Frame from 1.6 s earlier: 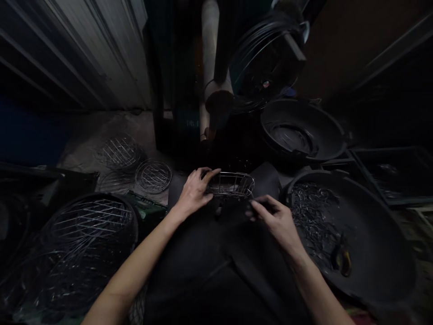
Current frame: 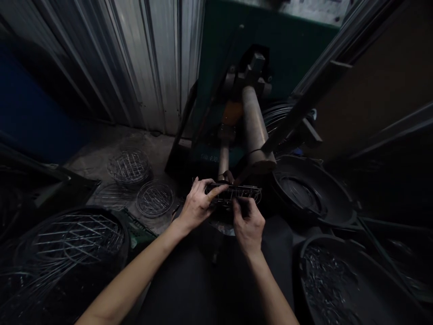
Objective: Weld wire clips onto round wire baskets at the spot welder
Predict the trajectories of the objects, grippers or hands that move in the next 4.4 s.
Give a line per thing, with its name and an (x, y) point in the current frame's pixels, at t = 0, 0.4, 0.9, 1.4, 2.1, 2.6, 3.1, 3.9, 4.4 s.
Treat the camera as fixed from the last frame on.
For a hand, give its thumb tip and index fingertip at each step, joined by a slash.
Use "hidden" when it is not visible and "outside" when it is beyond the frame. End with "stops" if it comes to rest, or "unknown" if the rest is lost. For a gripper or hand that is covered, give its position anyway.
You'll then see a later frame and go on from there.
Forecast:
round wire basket: (232, 196) (231, 194) (243, 223) (242, 239) (241, 236) (243, 249) (233, 236) (229, 208) (229, 199)
small wire clip: hidden hidden hidden (317, 310) (297, 294) (274, 276) (252, 242) (238, 203) (236, 194)
left hand: (214, 200)/(226, 186) (210, 197)/(226, 185) (223, 229)/(234, 206) (223, 252)/(218, 212) (213, 242)/(220, 216) (218, 247)/(235, 223) (228, 247)/(248, 237) (215, 213)/(233, 201) (214, 203)/(230, 190)
right hand: (236, 201)/(236, 203) (234, 200)/(233, 201) (316, 267)/(318, 266) (312, 305)/(311, 306) unknown

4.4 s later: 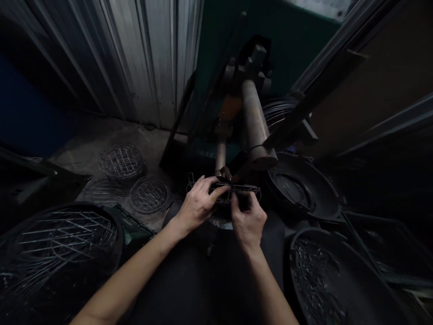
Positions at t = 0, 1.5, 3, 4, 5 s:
round wire basket: (226, 195) (234, 241) (235, 238) (236, 242) (231, 214)
small wire clip: hidden hidden hidden (288, 278) (239, 222)
left hand: (210, 199)/(228, 186) (231, 239)/(245, 219) (209, 238)/(215, 213) (216, 248)/(232, 225) (209, 219)/(228, 200)

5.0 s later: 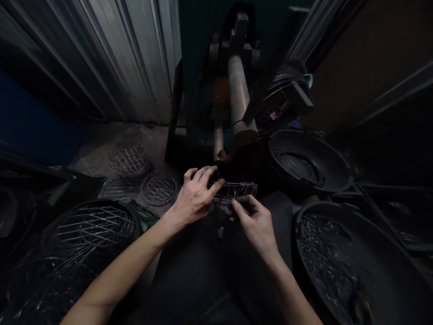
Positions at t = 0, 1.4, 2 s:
round wire basket: (227, 192) (221, 170) (224, 173)
small wire clip: (234, 198) (225, 173) hidden
left hand: (208, 200)/(223, 180) (206, 173)/(219, 159) (210, 180)/(219, 160)
right hand: (231, 201)/(233, 206) (225, 177)/(225, 178) (244, 189)/(248, 183)

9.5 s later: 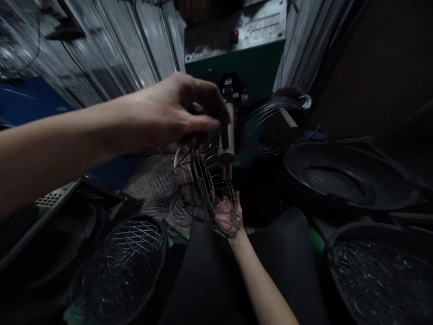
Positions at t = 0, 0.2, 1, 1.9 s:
round wire basket: (206, 190) (208, 189) (206, 183) (199, 183)
left hand: (222, 127)/(225, 122) (200, 119)/(203, 114) (170, 158)/(170, 153) (162, 161)/(163, 155)

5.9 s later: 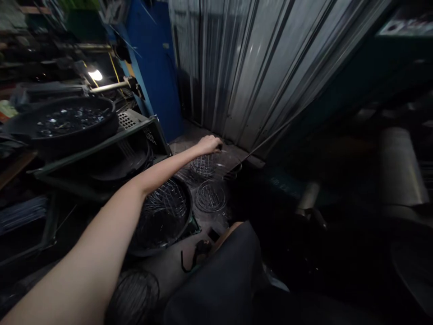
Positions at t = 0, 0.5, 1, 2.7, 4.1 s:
round spoked wire basket frame: hidden hidden (277, 309) (296, 318) (281, 297)
left hand: (219, 152)/(220, 147) (222, 189)/(222, 182) (262, 258)/(270, 237) (265, 239)/(269, 235) (265, 244)/(260, 237)

